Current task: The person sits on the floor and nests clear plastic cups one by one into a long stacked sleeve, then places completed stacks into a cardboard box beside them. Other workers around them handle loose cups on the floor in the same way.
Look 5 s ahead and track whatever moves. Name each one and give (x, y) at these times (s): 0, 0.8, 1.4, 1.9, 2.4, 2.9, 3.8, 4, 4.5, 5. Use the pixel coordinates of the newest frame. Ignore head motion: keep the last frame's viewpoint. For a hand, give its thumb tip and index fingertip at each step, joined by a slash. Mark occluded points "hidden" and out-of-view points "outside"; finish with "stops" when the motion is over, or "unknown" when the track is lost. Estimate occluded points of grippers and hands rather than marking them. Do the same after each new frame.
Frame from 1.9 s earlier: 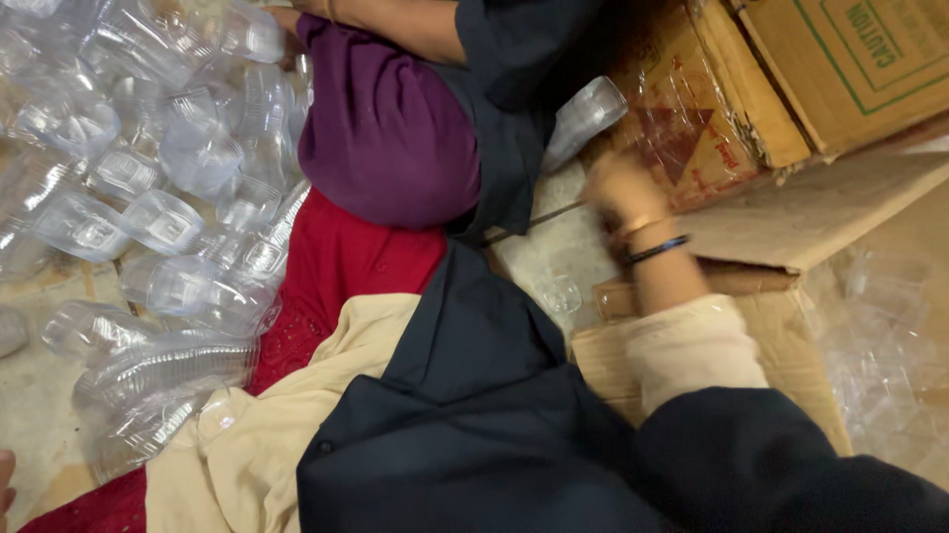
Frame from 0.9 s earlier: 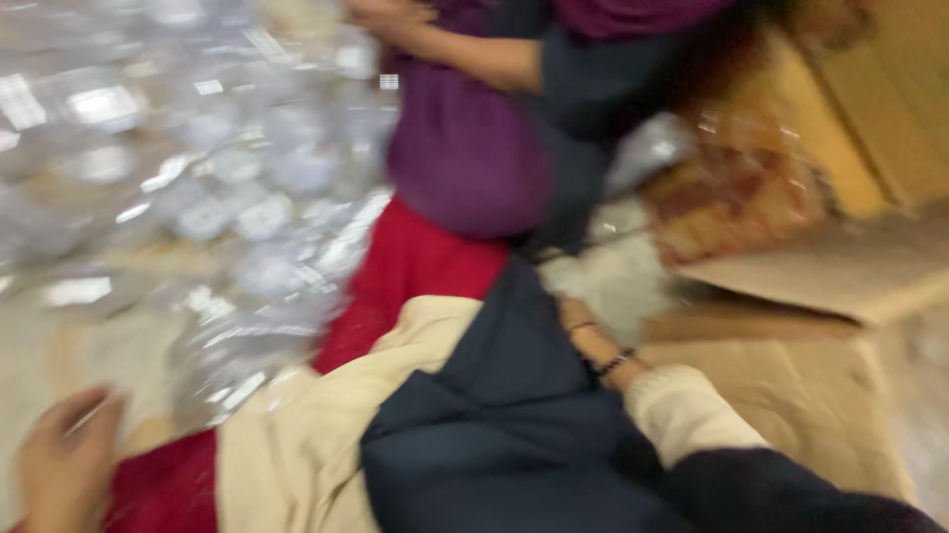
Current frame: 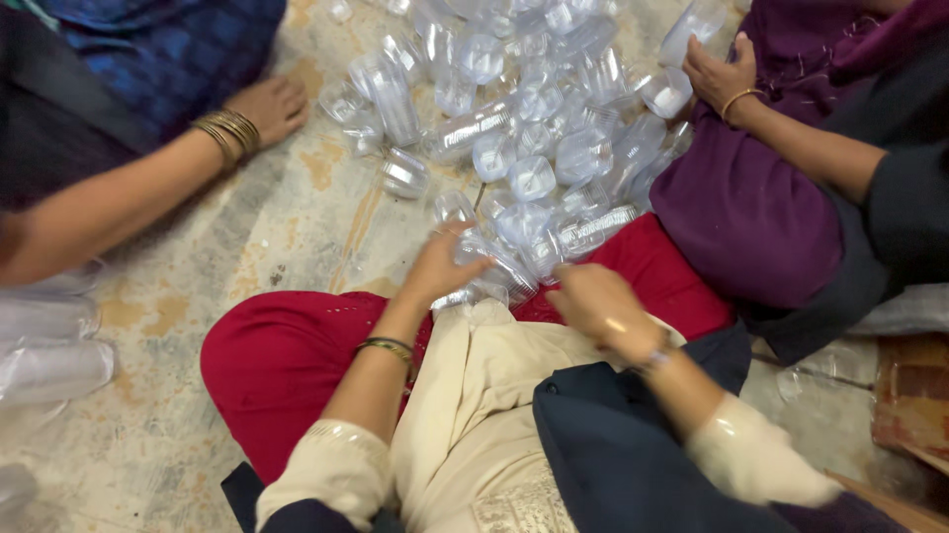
long stack of clear plastic cups: (492, 262) (488, 281) (475, 406) (446, 368) (486, 388) (437, 364) (492, 389) (486, 396) (482, 396) (518, 413)
short stack of clear cups: hidden hidden (515, 276) (515, 276) (515, 276) (514, 279) (518, 322) hidden hidden hidden
left hand: (487, 262)/(469, 227) (475, 278)/(469, 255) (485, 391)/(474, 321) (448, 337)/(451, 298) (492, 353)/(472, 303) (400, 323)/(455, 315) (501, 368)/(499, 316) (440, 368)/(458, 367) (474, 432)/(432, 382) (515, 465)/(462, 392)
right hand: (559, 300)/(572, 293) (525, 281)/(524, 265) (511, 358)/(502, 349) (510, 251)/(513, 202) (500, 335)/(472, 306) (518, 265)/(508, 261) (513, 331)/(490, 298) (518, 340)/(506, 326) (558, 329)/(527, 323) (604, 350)/(564, 328)

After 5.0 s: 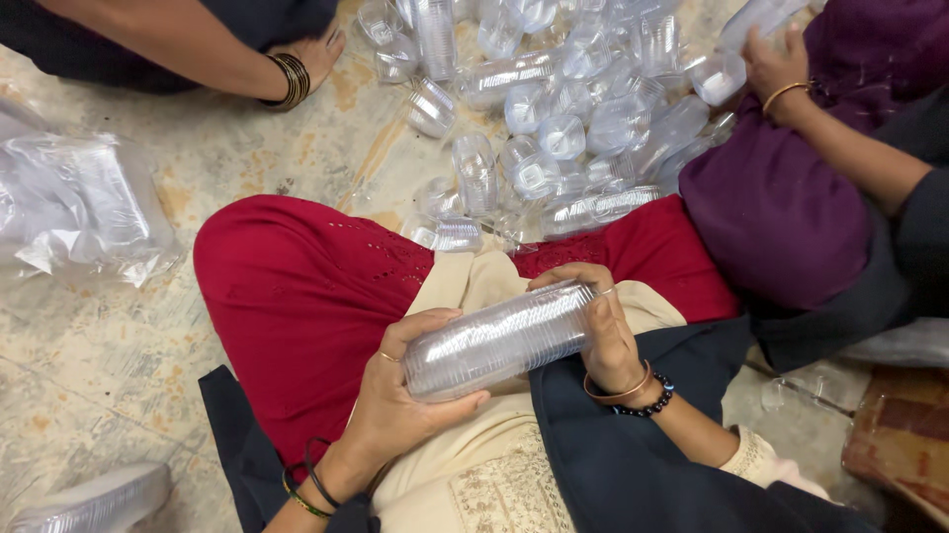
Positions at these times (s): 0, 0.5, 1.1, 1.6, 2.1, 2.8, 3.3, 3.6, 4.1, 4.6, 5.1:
long stack of clear plastic cups: (500, 341) (488, 318) (488, 313) (486, 319) (481, 314) (486, 310) stops
left hand: (485, 400)/(447, 319) (452, 347)/(440, 306) (471, 351)/(442, 299) (472, 367)/(440, 301) (455, 333)/(454, 297) (462, 327)/(456, 296) (466, 328)/(459, 295) stops
right hand: (597, 304)/(560, 281) (593, 288)/(577, 264) (548, 319)/(559, 300) (561, 328)/(571, 319) (558, 311)/(556, 296) (571, 290)/(559, 263) (564, 299)/(560, 265) (561, 301)/(559, 266) (559, 301)/(561, 265) (552, 304)/(559, 263) (545, 304)/(557, 259)

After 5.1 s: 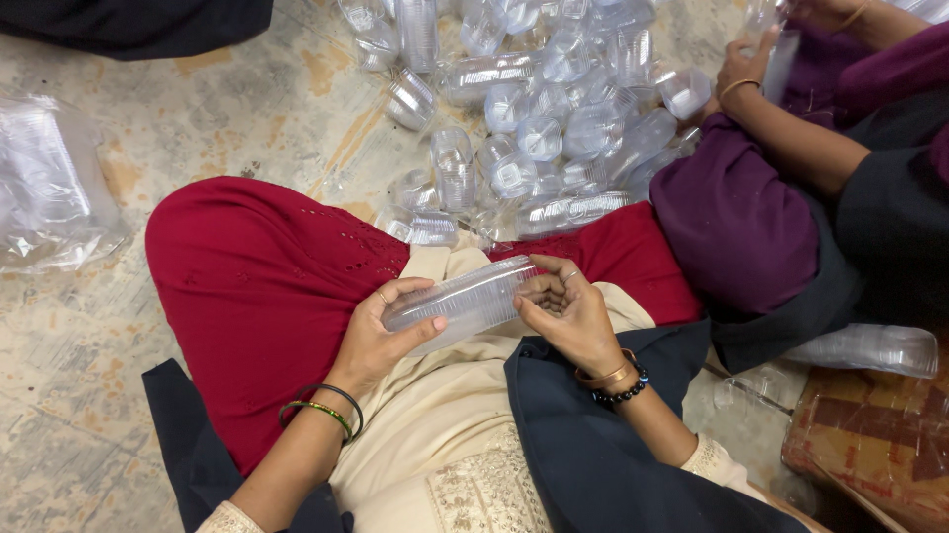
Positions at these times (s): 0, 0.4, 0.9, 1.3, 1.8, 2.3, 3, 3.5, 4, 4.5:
long stack of clear plastic cups: (461, 302) (461, 303) (464, 299) (464, 298) (462, 297) (459, 294) (457, 291) (454, 288) stops
left hand: (441, 324)/(432, 289) (442, 326)/(432, 289) (442, 322)/(432, 287) (441, 320)/(431, 286) (441, 318)/(429, 283) (440, 315)/(429, 282) (435, 310)/(425, 278) (432, 307)/(423, 276) stops
right hand: (518, 302)/(531, 258) (515, 305)/(532, 259) (509, 304)/(530, 255) (503, 307)/(532, 253) (498, 308)/(529, 246) (490, 313)/(530, 242) (481, 320)/(529, 236) (475, 319)/(526, 228) (468, 322)/(512, 232) (461, 328)/(507, 233)

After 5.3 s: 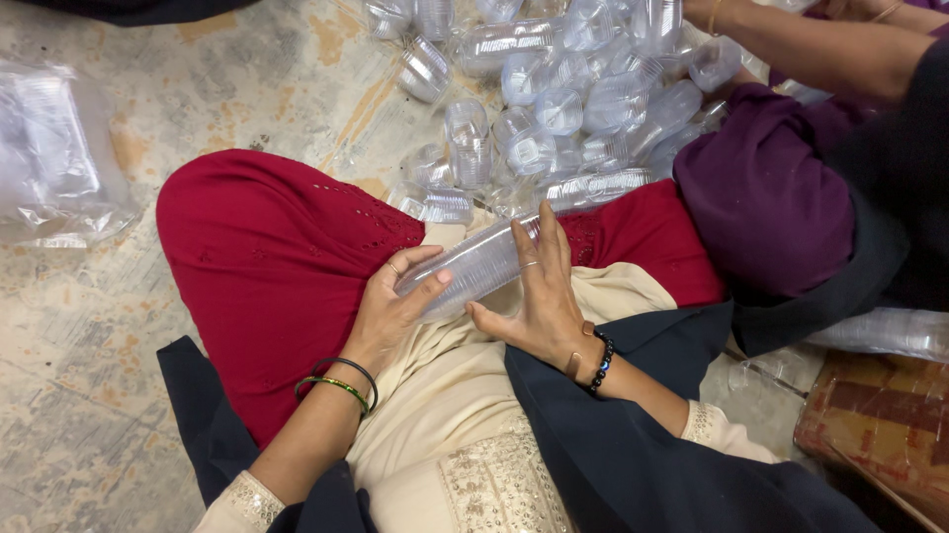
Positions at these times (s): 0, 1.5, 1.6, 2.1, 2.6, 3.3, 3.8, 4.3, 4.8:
long stack of clear plastic cups: (472, 266) (532, 267) (572, 244) (356, 306) (10, 330) outside outside outside hidden
stack of clear plastic cups: (426, 166) (426, 166) (426, 166) (426, 166) (427, 166) (429, 167) (443, 189) (471, 262) (408, 249)
single clear plastic cup: hidden (440, 297) (455, 260) (518, 272) stops
left hand: (445, 277)/(441, 254) (439, 308)/(461, 250) (484, 295)/(472, 220) (376, 318)/(347, 251) (93, 309)/outside (410, 182)/(419, 127) (438, 221)/(431, 141) (501, 283)/(478, 222) (422, 242)/(407, 212)
right hand: (473, 310)/(516, 218) (507, 299)/(525, 240) (527, 279)/(540, 240) (488, 272)/(485, 197) (401, 195)/(397, 194) (566, 174)/(566, 169) (568, 205)/(563, 195) (504, 244)/(507, 226) (517, 262)/(527, 213)

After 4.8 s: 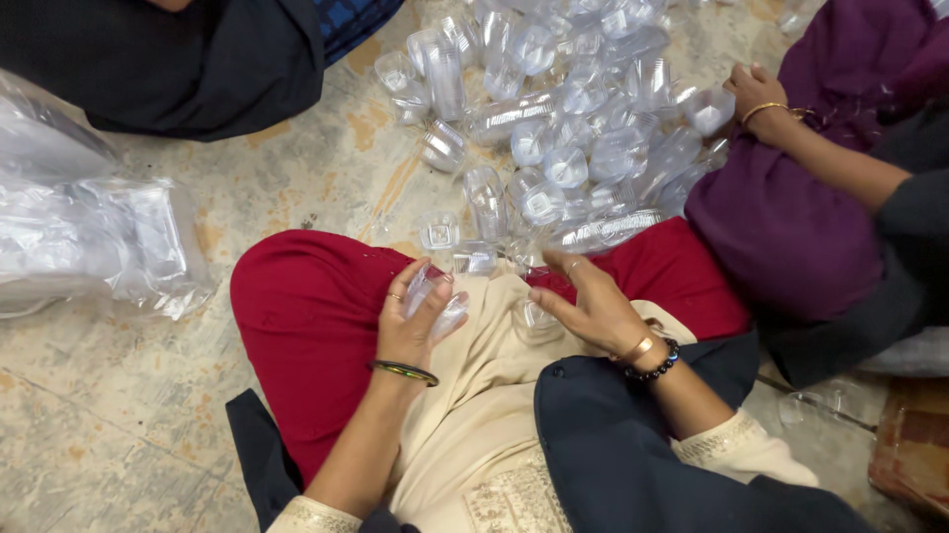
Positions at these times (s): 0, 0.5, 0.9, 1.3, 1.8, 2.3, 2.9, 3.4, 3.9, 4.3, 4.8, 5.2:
stack of clear plastic cups: (434, 301) (471, 312) (506, 317) (499, 311) (392, 246) (427, 191) (428, 158) (437, 189) (438, 187) (402, 155) (522, 306) (495, 334)
single clear plastic cup: (535, 318) (556, 336) (531, 306) hidden hidden hidden hidden hidden hidden hidden hidden hidden
short stack of clear cups: (443, 147) (443, 147) (443, 147) (443, 147) (443, 147) (443, 147) (443, 147) (490, 127) hidden hidden hidden hidden
single clear plastic cup: (437, 232) (437, 232) (437, 232) (437, 232) (437, 232) (463, 174) hidden hidden hidden hidden hidden hidden
left hand: (446, 294)/(432, 268) (501, 336)/(477, 279) (526, 342)/(506, 288) (522, 335)/(501, 287) (382, 238)/(385, 217) (431, 176)/(424, 168) (439, 162)/(421, 132) (438, 161)/(435, 152) (415, 147)/(420, 133) (365, 131)/(396, 129) (523, 295)/(513, 247) (462, 286)/(517, 312)
right hand: (532, 305)/(538, 260) (548, 358)/(550, 315) (550, 313)/(545, 311) (534, 332)/(524, 331) (477, 241)/(469, 239) (467, 180)/(462, 189) (466, 135)/(462, 135) (477, 135)/(494, 125) (470, 183)/(478, 146) (471, 277)/(466, 258) (541, 264)/(553, 272) (506, 257)/(499, 272)

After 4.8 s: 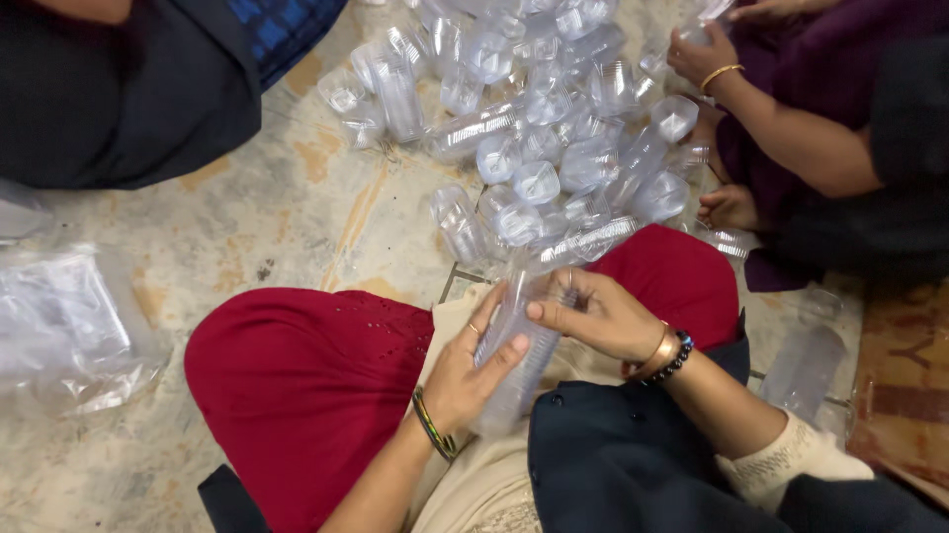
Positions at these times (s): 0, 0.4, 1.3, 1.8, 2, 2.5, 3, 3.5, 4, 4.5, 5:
stack of clear plastic cups: (517, 349) (493, 385) (519, 394) (545, 396) (531, 389) (514, 384) (492, 364) (497, 362) (496, 357) (499, 366) (490, 356)
left hand: (519, 343)/(500, 286) (451, 334)/(512, 353) (511, 411)/(480, 366) (557, 454)/(520, 374) (542, 434)/(507, 372) (499, 389)/(492, 361) (459, 372)/(453, 344) (447, 362)/(463, 355) (495, 403)/(450, 343) (498, 417)/(455, 355) (466, 383)/(442, 353)
right hand: (534, 306)/(545, 309) (499, 307)/(490, 319) (533, 350)/(539, 351) (560, 335)/(570, 359) (568, 360)/(562, 366) (556, 409)/(546, 362) (545, 354)/(550, 354) (541, 375)/(545, 360) (554, 359)/(553, 350) (559, 383)/(550, 345) (548, 352)/(536, 338)

